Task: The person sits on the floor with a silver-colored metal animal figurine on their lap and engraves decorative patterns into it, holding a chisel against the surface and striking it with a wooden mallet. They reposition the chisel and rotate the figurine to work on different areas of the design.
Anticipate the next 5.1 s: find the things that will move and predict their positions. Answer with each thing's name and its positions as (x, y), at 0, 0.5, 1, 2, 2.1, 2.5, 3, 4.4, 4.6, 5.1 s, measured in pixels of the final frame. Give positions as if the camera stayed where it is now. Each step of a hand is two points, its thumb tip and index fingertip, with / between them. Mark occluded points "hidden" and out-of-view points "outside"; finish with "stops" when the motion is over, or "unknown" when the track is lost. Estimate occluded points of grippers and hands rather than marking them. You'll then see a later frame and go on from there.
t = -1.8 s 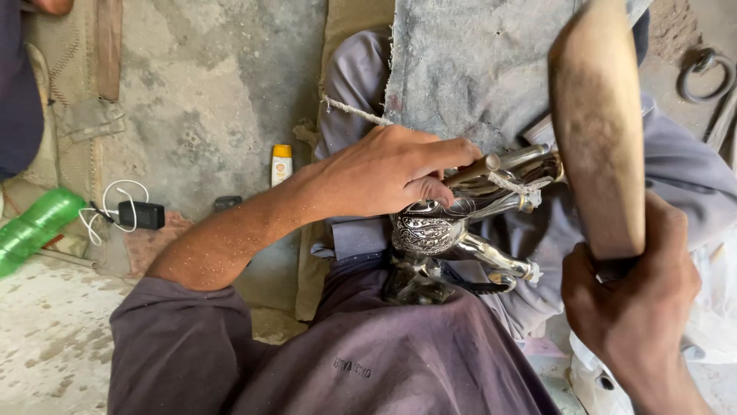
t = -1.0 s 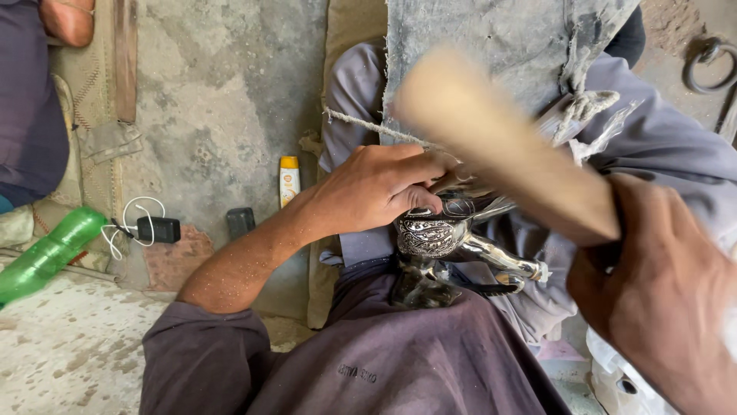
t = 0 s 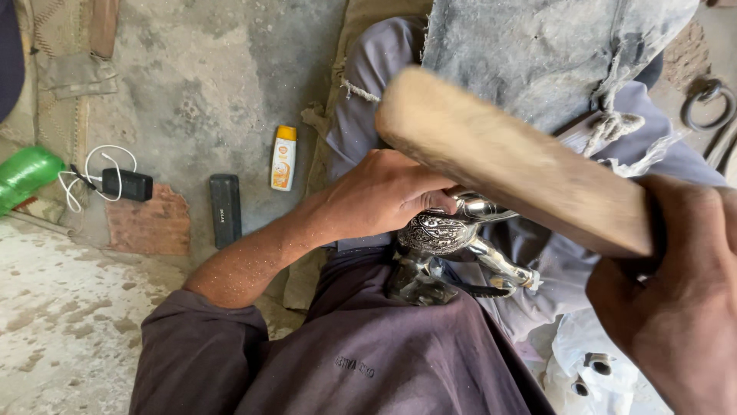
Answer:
wooden mallet: (521, 165) (520, 174) (503, 158) (483, 181) (465, 170) (476, 183) (693, 157) (652, 232) (595, 238) (649, 306)
small chisel: hidden hidden hidden hidden hidden hidden (459, 159) (496, 196) (498, 196) (491, 213)
left hand: (449, 206)/(471, 183) (448, 209)/(468, 175) (443, 213)/(460, 182) (433, 215)/(437, 198) (430, 214)/(436, 193) (427, 213)/(434, 193) (473, 190)/(472, 147) (478, 224)/(512, 185) (484, 219)/(519, 182) (454, 205)/(505, 204)
right hand: (615, 249)/(643, 179) (619, 247)/(637, 182) (605, 242)/(634, 190) (605, 242)/(605, 179) (593, 242)/(599, 176) (597, 253)/(612, 200) (617, 247)/(649, 233) (641, 266)/(679, 242) (632, 280)/(671, 253) (605, 294)/(642, 280)

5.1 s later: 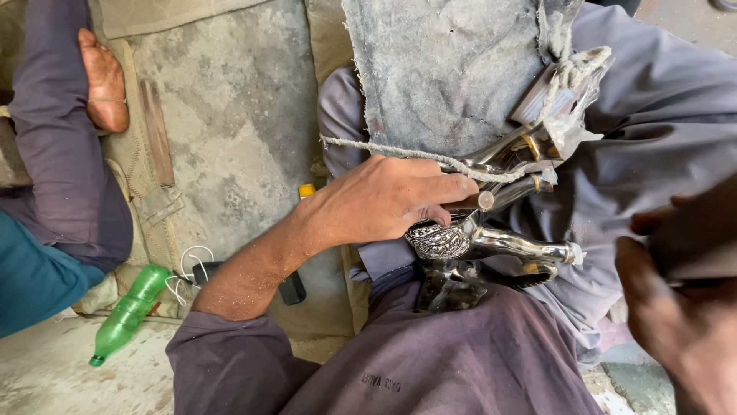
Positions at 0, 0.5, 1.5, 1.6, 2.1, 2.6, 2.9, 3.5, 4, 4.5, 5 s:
wooden mallet: (697, 240) (577, 209) (565, 204) (702, 209) (670, 208) (635, 270) (682, 216) (591, 155) (548, 134) (657, 117) (699, 240)
small chisel: (468, 202) (466, 198) (461, 192) (463, 190) (467, 196) (477, 239) (427, 168) (465, 177) (428, 187) (464, 179) (490, 197)
left hand: (432, 206)/(473, 189) (439, 203)/(470, 186) (432, 193)/(465, 184) (432, 194)/(471, 181) (436, 201)/(475, 181) (421, 205)/(479, 221) (442, 197)/(440, 170) (456, 207)/(458, 172) (442, 202)/(424, 175) (457, 192)/(470, 164) (447, 195)/(486, 185)
right hand: (641, 242)/(674, 214) (634, 257)/(655, 224) (604, 259)/(637, 222) (616, 248)/(658, 222) (605, 248)/(630, 228) (612, 252)/(643, 245) (633, 244)/(678, 226) (677, 205)/(671, 167) (632, 184)/(634, 140) (633, 207)/(649, 171) (627, 230)/(660, 210)

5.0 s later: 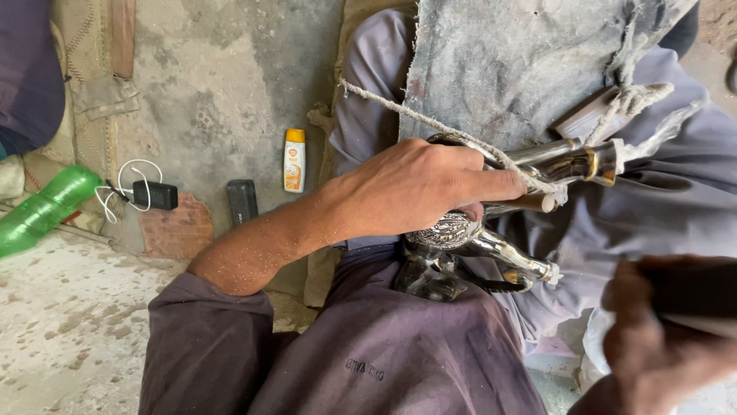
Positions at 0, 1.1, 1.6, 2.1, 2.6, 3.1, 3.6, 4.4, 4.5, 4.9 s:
wooden mallet: (691, 294) outside (584, 143) outside (644, 284) (688, 274) outside (705, 141) (684, 135) (641, 131)
small chisel: (521, 202) (446, 149) (467, 176) (539, 167) (583, 243) (558, 189) (570, 179) (460, 155) (458, 147) (474, 150)
left hand: (473, 186)/(523, 189) (473, 168)/(450, 133) (487, 187)/(467, 177) (520, 196)/(541, 155) (532, 209)/(568, 218) (523, 174)/(579, 166) (521, 178)/(555, 169) (482, 173)/(459, 168) (485, 172)/(462, 165) (494, 174)/(483, 152)
right hand: (627, 268)/(664, 258) (686, 271)/outside outside outside (607, 288)/(654, 287) (651, 291)/(692, 278) (712, 247)/outside outside outside outside/(735, 155)

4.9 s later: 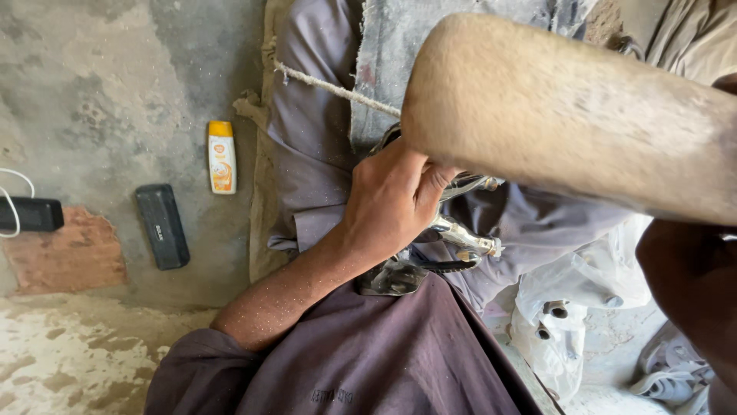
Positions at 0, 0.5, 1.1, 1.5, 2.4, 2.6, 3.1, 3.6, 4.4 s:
wooden mallet: (576, 118) (586, 118) (673, 184) (533, 242) (664, 172) (604, 162) (614, 266) (621, 219) (509, 133)
small chisel: (433, 138) (454, 141) (502, 167) (518, 215) (494, 167) (489, 156) (521, 214) (441, 121) hidden
left hand: (455, 162)/(442, 141) (475, 163)/(457, 138) (481, 182)/(520, 157) (484, 185)/(519, 193) (481, 161)/(500, 146) (478, 165)/(495, 142) (499, 197)/(510, 192) (470, 142)/(459, 128) (448, 179)/(438, 167)
right hand: (659, 188)/(651, 136) (678, 167)/(682, 112) (614, 231)/(657, 198) (535, 261)/(567, 250) (606, 211)/(651, 178) (616, 216)/(649, 185) (533, 263)/(573, 251) (554, 251)/(602, 231) (647, 173)/(639, 133)

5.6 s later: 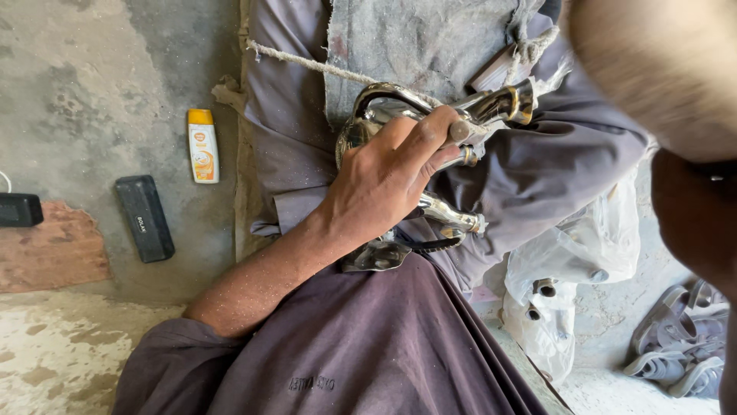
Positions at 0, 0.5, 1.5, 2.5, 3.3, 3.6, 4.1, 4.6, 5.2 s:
wooden mallet: (662, 75) (655, 108) (633, 134) (480, 134) (441, 206) (399, 276) (413, 285) (493, 187) (522, 110)
small chisel: (455, 135) (455, 136) (373, 107) hidden hidden (375, 184) (376, 177) hidden hidden
left hand: (454, 158)/(450, 114) (454, 158)/(453, 118) (406, 126)/(385, 86) (395, 160)/(386, 152) (408, 174)/(396, 160) (416, 172)/(396, 159) (415, 174)/(399, 171) (417, 169)/(404, 158) (413, 148)/(391, 122)
right hand: (634, 141)/(639, 120) (627, 151)/(636, 134) (628, 198)/(642, 170) (591, 154)/(604, 118) (520, 219)/(519, 172) (539, 203)/(533, 179) (560, 209)/(544, 180) (616, 222)/(611, 174) (636, 140)/(628, 72)

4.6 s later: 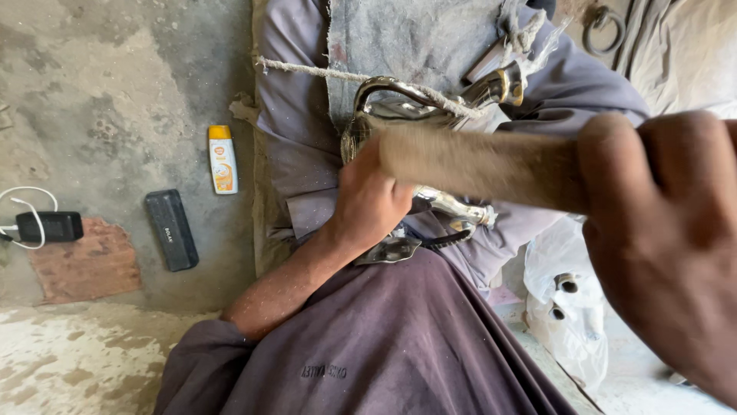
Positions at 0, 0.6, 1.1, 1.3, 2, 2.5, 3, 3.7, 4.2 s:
wooden mallet: (489, 167) (510, 89) (535, 38) (623, 11) (495, 69) (447, 119) (395, 188) (439, 174) (407, 97)
small chisel: hidden hidden (426, 104) (411, 105) hidden hidden hidden (383, 145) hidden
left hand: (420, 161)/(404, 149) (413, 139)/(391, 117) (441, 129)/(427, 98) (430, 122)/(413, 98) (425, 125)/(403, 113) (415, 157)/(406, 139) (406, 162)/(399, 138) (411, 156)/(394, 144) (411, 170)/(404, 154)
right hand: (616, 191)/(603, 141) (627, 107)/(606, 37) (625, 78)/(595, 31) (630, 79)/(604, 32) (621, 78)/(605, 31) (546, 83)/(540, 7) (494, 119)/(508, 0) (578, 134)/(584, 90) (531, 127)/(529, 49)

